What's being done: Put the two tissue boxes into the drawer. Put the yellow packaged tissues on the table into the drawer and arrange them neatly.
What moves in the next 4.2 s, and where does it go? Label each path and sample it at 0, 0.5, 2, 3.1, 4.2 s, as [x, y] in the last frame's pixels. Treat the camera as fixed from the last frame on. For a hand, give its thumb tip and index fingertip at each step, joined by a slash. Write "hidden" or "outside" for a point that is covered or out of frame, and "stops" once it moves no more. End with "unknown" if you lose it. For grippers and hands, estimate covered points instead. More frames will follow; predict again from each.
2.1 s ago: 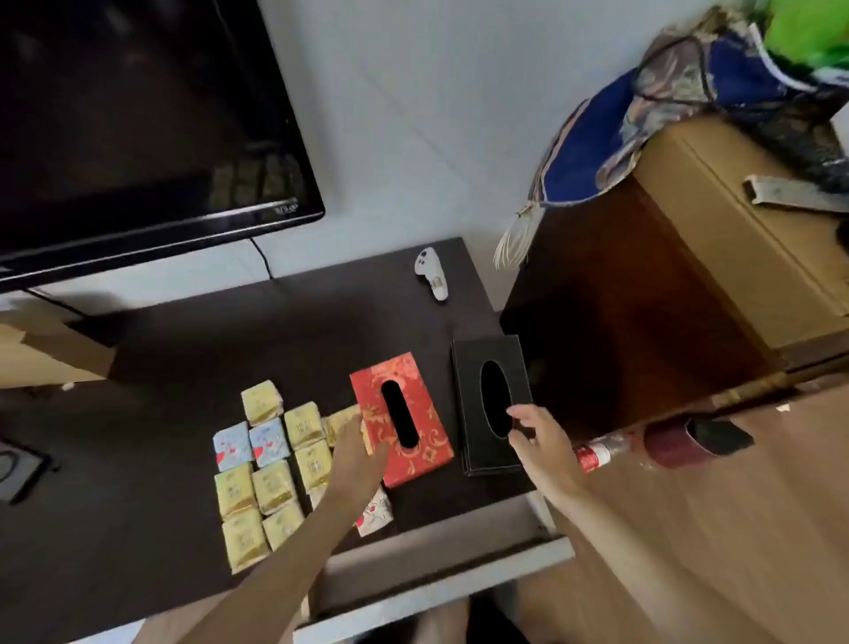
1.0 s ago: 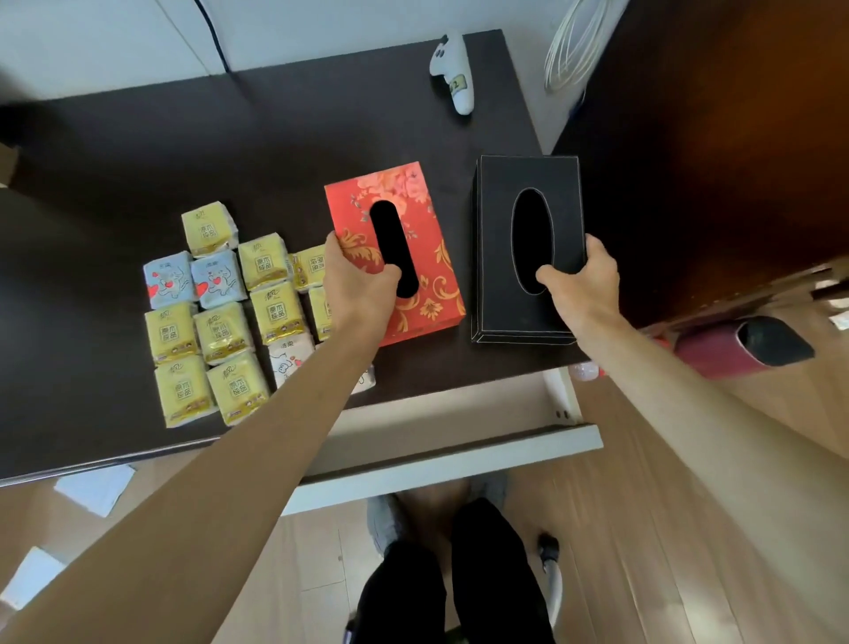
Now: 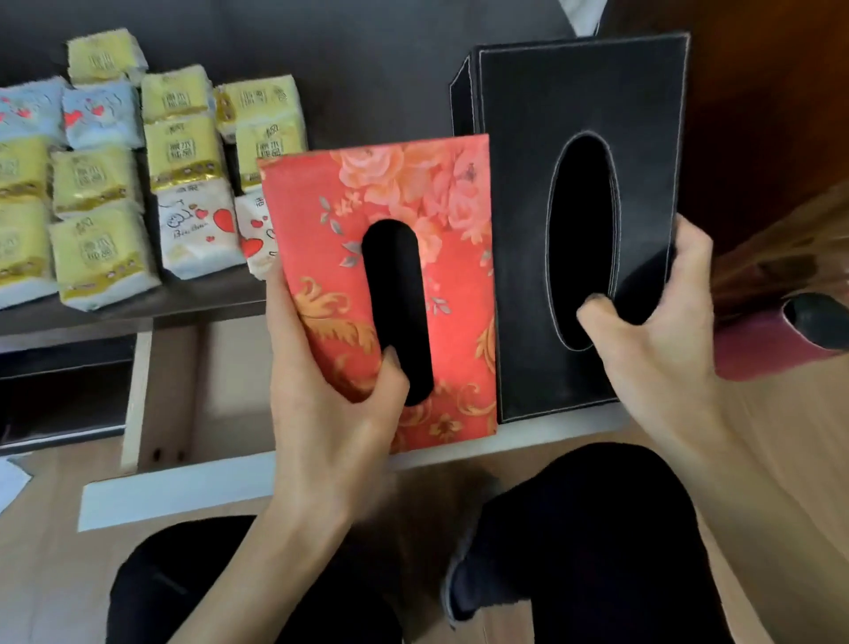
red floral tissue box: [387, 295] [434, 535] [441, 561] [467, 597] hidden
black leather tissue box: [578, 232] [603, 429] [581, 460] [607, 511] hidden
yellow tissue pack: [184, 153] [184, 153] [184, 153] [184, 153] [215, 140]
yellow tissue pack: [269, 146] [269, 146] [269, 146] [269, 146] [323, 133]
left hand: [394, 348]/[297, 258] [415, 503]/[385, 449] [436, 443]/[442, 402] [419, 456]/[425, 412] [224, 143]/[215, 156]
right hand: [583, 303]/[640, 216] [616, 458]/[647, 413] [561, 378]/[538, 303] [540, 377]/[504, 320] [298, 135]/[323, 96]

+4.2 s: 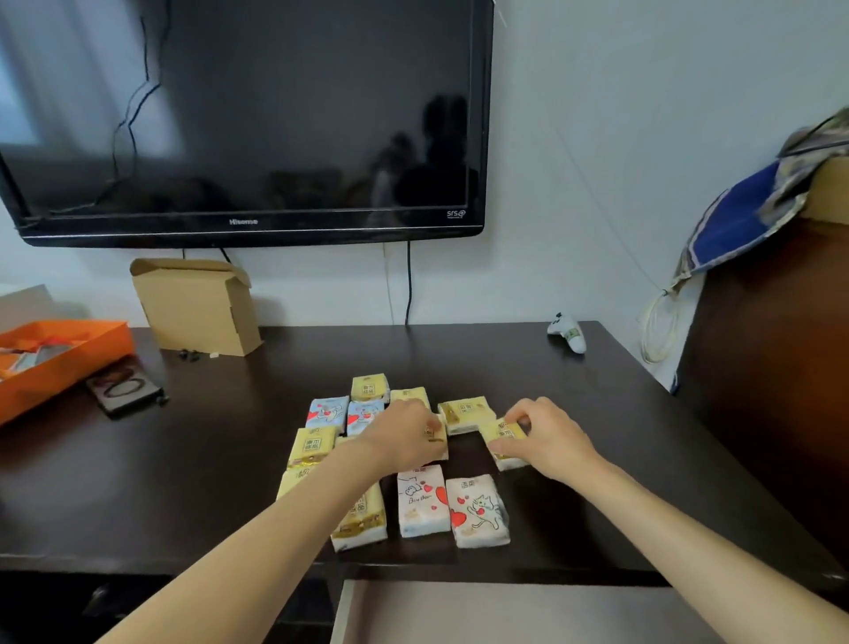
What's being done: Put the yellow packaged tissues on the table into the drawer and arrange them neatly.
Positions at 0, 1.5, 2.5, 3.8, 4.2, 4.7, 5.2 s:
yellow tissue pack: [431, 438] [430, 627] outside stops
yellow tissue pack: [504, 442] [543, 507] outside outside stops
yellow tissue pack: [295, 483] [295, 483] [295, 483] [308, 509] [304, 526] [325, 623] outside
yellow tissue pack: [361, 518] [361, 518] [361, 518] [351, 511] [355, 530] [417, 633] outside
left hand: [440, 442]/[428, 448] outside/[446, 569] outside/[422, 641] [311, 537]/[307, 505] [295, 564]/[302, 514] outside/[321, 621] outside
right hand: [488, 442]/[504, 419] [535, 535]/[541, 486] outside [353, 540]/[359, 512] [349, 565]/[356, 523] outside/[395, 600] outside

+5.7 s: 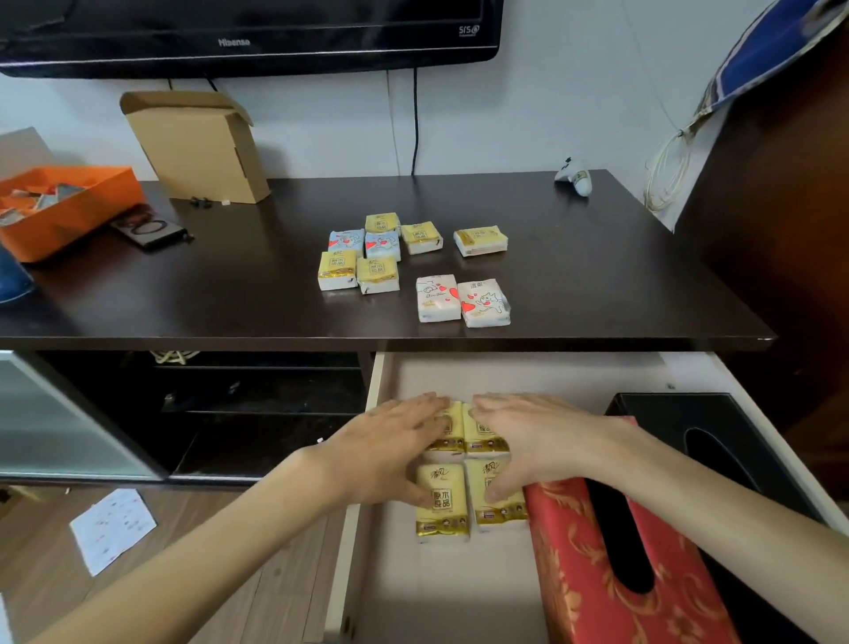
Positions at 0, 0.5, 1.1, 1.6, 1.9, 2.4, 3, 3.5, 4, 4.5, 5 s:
yellow tissue pack: [442, 501] [451, 494] [449, 485] stops
yellow tissue pack: [337, 270] [337, 270] [337, 270] [337, 281] [330, 298] [364, 378] [449, 571] [454, 580] [447, 576] stops
yellow tissue pack: [377, 275] [377, 275] [377, 275] [375, 282] [375, 297] [453, 384] [510, 541] [510, 545] [505, 571] stops
left hand: [438, 498]/[454, 418] [444, 492]/[450, 436] [389, 325]/[394, 318] [338, 297]/[335, 277] [332, 319]/[328, 296] [370, 418]/[357, 371] [451, 615]/[453, 541] [450, 629]/[452, 552] [432, 578]/[437, 511] [450, 587]/[454, 504] [408, 363]/[412, 365]
right hand: [484, 499]/[477, 418] [491, 490]/[492, 444] [447, 344]/[441, 333] [380, 297]/[381, 289] [372, 315]/[385, 301] [441, 425]/[440, 373] [496, 596]/[497, 531] [500, 596]/[498, 535] [489, 606]/[489, 541] [503, 536]/[505, 520] [492, 321]/[491, 335]

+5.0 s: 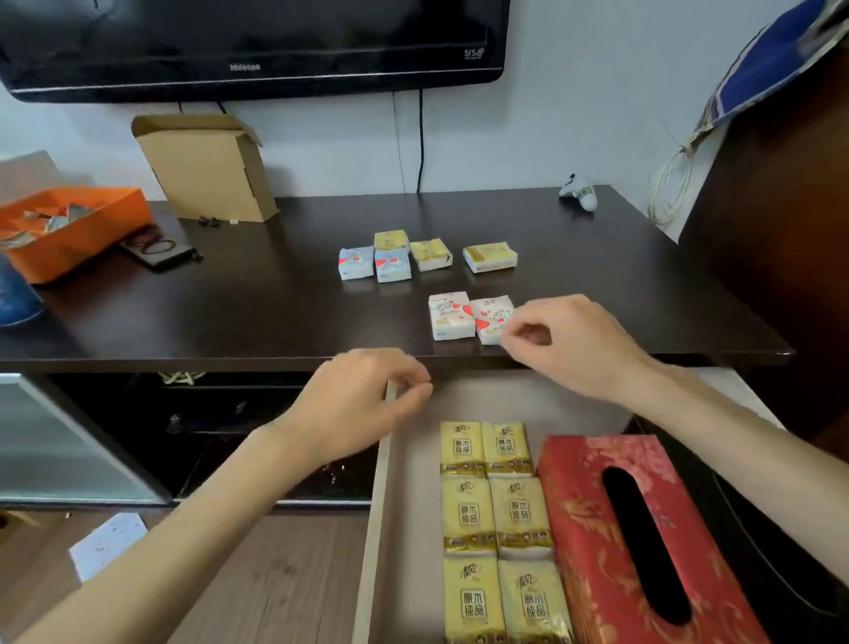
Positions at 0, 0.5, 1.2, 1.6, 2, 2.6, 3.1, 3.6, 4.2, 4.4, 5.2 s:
yellow tissue pack: [431, 254] [438, 253] [450, 262] [450, 269] [473, 303] [458, 426] [462, 437] [460, 436] [442, 433] [424, 430] [456, 442]
yellow tissue pack: [490, 256] [482, 258] [503, 263] [503, 271] [536, 279] [524, 409] [508, 431] [502, 438] [501, 449] [480, 431] [494, 442]
left hand: [428, 384]/[431, 386] [439, 263]/[439, 250] [457, 274]/[458, 238] [461, 282]/[462, 233] [486, 334]/[490, 268] [472, 461]/[480, 392] [473, 472]/[479, 400] [473, 466]/[469, 397] [459, 460]/[452, 397] [442, 458]/[433, 397] [469, 470]/[469, 406]
right hand: [511, 340]/[511, 355] [501, 268]/[481, 258] [492, 275]/[511, 260] [511, 293]/[503, 249] [524, 307]/[533, 250] [520, 439]/[515, 374] [518, 452]/[497, 381] [508, 458]/[474, 409] [501, 472]/[474, 421] [465, 438]/[482, 413] [475, 438]/[482, 398]

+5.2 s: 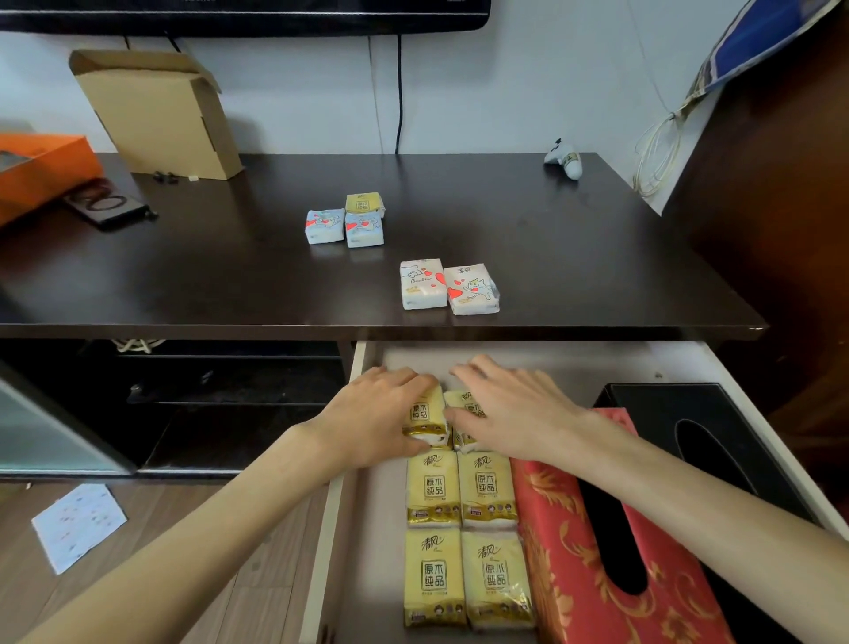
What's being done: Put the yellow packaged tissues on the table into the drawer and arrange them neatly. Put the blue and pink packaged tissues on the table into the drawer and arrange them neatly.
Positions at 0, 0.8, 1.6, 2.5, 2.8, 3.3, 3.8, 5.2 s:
yellow tissue pack: [464, 413] [481, 408] stops
blue cartoon tissue pack: [325, 226] [325, 226] [333, 223] [338, 255] [391, 371] [437, 486] stops
blue cartoon tissue pack: [363, 230] [363, 230] [363, 221] [386, 231] [459, 349] [490, 476] stops
pink cartoon tissue pack: [423, 284] [423, 284] [423, 284] [423, 284] [423, 284] [423, 284] [423, 284] [417, 492]
pink cartoon tissue pack: [472, 288] [472, 288] [472, 288] [472, 288] [472, 288] [472, 288] [472, 288] [506, 488]
left hand: [436, 442]/[439, 376] [443, 453]/[460, 373] [344, 231]/[335, 191] [342, 277]/[337, 239] [393, 414]/[396, 352] [444, 525]/[452, 452] [448, 524]/[455, 454] [432, 554]/[443, 446]
right hand: [444, 409]/[453, 369] [469, 439]/[467, 393] [374, 226]/[370, 198] [375, 256]/[384, 223] [450, 391]/[460, 338] [493, 509]/[477, 459] [483, 493]/[475, 460] [502, 542]/[473, 435]

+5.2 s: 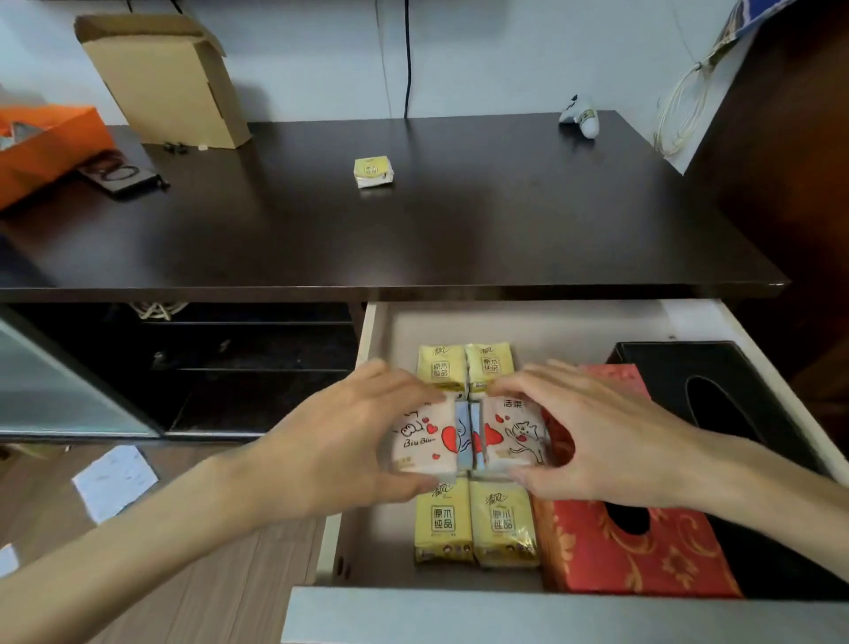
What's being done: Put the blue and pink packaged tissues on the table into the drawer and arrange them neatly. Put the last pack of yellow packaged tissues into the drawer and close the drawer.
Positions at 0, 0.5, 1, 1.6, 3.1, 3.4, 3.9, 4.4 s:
yellow tissue pack: [373, 171] [373, 171] [373, 171] [373, 171] [462, 245] [463, 248] [447, 339] [442, 366]
pink cartoon tissue pack: [426, 438] [452, 523] [444, 515] stops
pink cartoon tissue pack: [512, 434] [517, 474] [506, 511] stops
left hand: [439, 492]/[450, 396] [461, 557]/[478, 482] [447, 553]/[447, 483] [449, 542]/[451, 478] [423, 276]/[430, 270] [471, 272]/[476, 225] [463, 372]/[461, 321] [467, 398]/[464, 339]
right hand: [507, 482]/[480, 384] [514, 526]/[488, 433] [503, 538]/[491, 488] [465, 469]/[476, 455] [462, 279]/[461, 219] [502, 278]/[503, 229] [544, 402]/[527, 373] [566, 426]/[543, 382]

